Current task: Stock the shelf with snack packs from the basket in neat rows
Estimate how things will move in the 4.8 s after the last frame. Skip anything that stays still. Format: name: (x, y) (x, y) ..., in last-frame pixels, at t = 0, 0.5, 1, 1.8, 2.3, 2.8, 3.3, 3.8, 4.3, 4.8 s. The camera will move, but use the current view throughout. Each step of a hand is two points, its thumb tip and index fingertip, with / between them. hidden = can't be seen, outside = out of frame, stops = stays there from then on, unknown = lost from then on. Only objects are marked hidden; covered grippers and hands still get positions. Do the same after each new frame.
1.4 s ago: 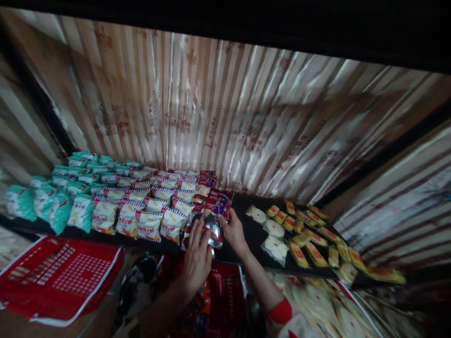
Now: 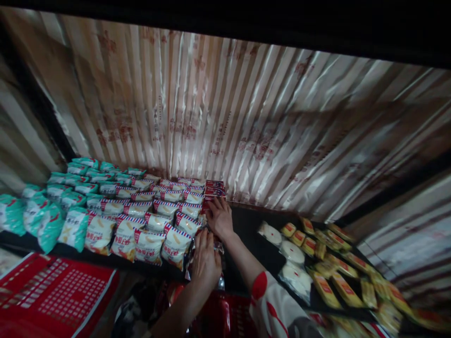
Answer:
red and silver snack pack: hidden hidden hidden (195, 331) (196, 327) outside outside outside (222, 305) (210, 301)
left hand: (212, 253)/(211, 233) (213, 253)/(214, 235) (196, 323)/(208, 317) unknown
right hand: (208, 212)/(208, 203) (204, 210)/(203, 203) (235, 281)/(232, 269) outside (195, 334)/(192, 329) outside outside (263, 335)/(257, 310) (233, 290)/(236, 270) (220, 296)/(219, 278)

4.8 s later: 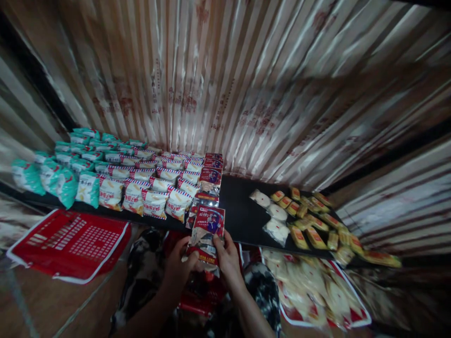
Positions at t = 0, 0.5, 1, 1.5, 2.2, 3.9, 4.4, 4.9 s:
red and silver snack pack: (206, 237) (207, 235) (207, 229) (220, 206) (209, 191) stops
left hand: (199, 250)/(192, 239) (198, 244)/(191, 238) (199, 239)/(193, 233) (206, 228)/(202, 213) (203, 220)/(207, 206) (244, 234)/(255, 239) (217, 200)/(226, 202) (200, 257)/(209, 260)
right hand: (215, 234)/(215, 225) (215, 238)/(218, 224) (216, 233)/(218, 223) (224, 215)/(222, 212) (215, 195)/(220, 182) unknown

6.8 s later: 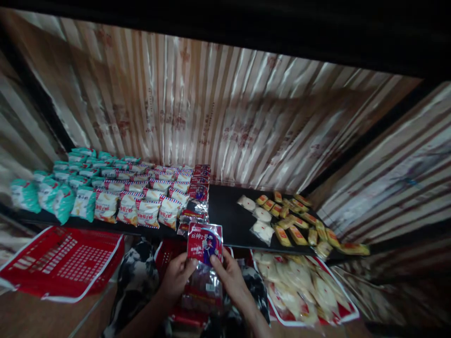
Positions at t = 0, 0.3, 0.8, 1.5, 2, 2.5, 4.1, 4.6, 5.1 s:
red and silver snack pack: (204, 263) (210, 237) (214, 175) (204, 175) (202, 173) (200, 176) (202, 172) stops
red and silver snack pack: hidden hidden hidden hidden hidden hidden (188, 272) (194, 269) (206, 275)
left hand: (198, 259)/(202, 259) (202, 230)/(202, 225) (214, 196)/(211, 182) (209, 180)/(206, 179) (207, 182)/(205, 179) (207, 182)/(205, 180) (185, 284)/(190, 285) (191, 294)/(189, 269) unknown
right hand: (212, 257)/(206, 247) (213, 237)/(212, 230) (215, 173)/(216, 170) (208, 172)/(209, 169) (199, 168)/(198, 167) (199, 167)/(198, 169) unknown

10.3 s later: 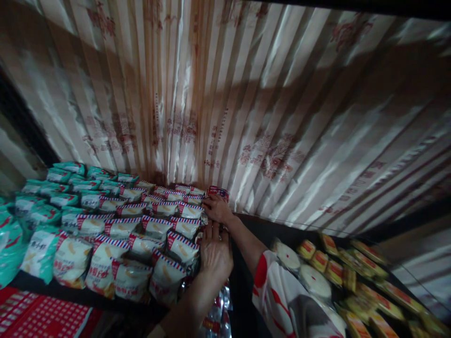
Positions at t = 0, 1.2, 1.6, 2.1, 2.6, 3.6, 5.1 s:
red and silver snack pack: hidden outside outside outside outside outside (210, 233)
right hand: (203, 206)/(202, 203) outside outside outside outside outside (217, 232)/(216, 226)

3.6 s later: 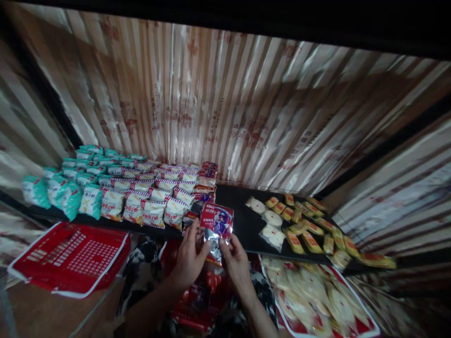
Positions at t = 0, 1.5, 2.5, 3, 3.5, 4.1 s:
red and silver snack pack: (216, 233) (204, 189) stops
red and silver snack pack: hidden hidden (198, 300) (196, 295) (193, 290) (194, 286)
left hand: (205, 243)/(197, 221) (207, 219)/(206, 202) unknown
right hand: (221, 240)/(219, 234) (208, 184)/(208, 182) (197, 303)/(195, 300) unknown

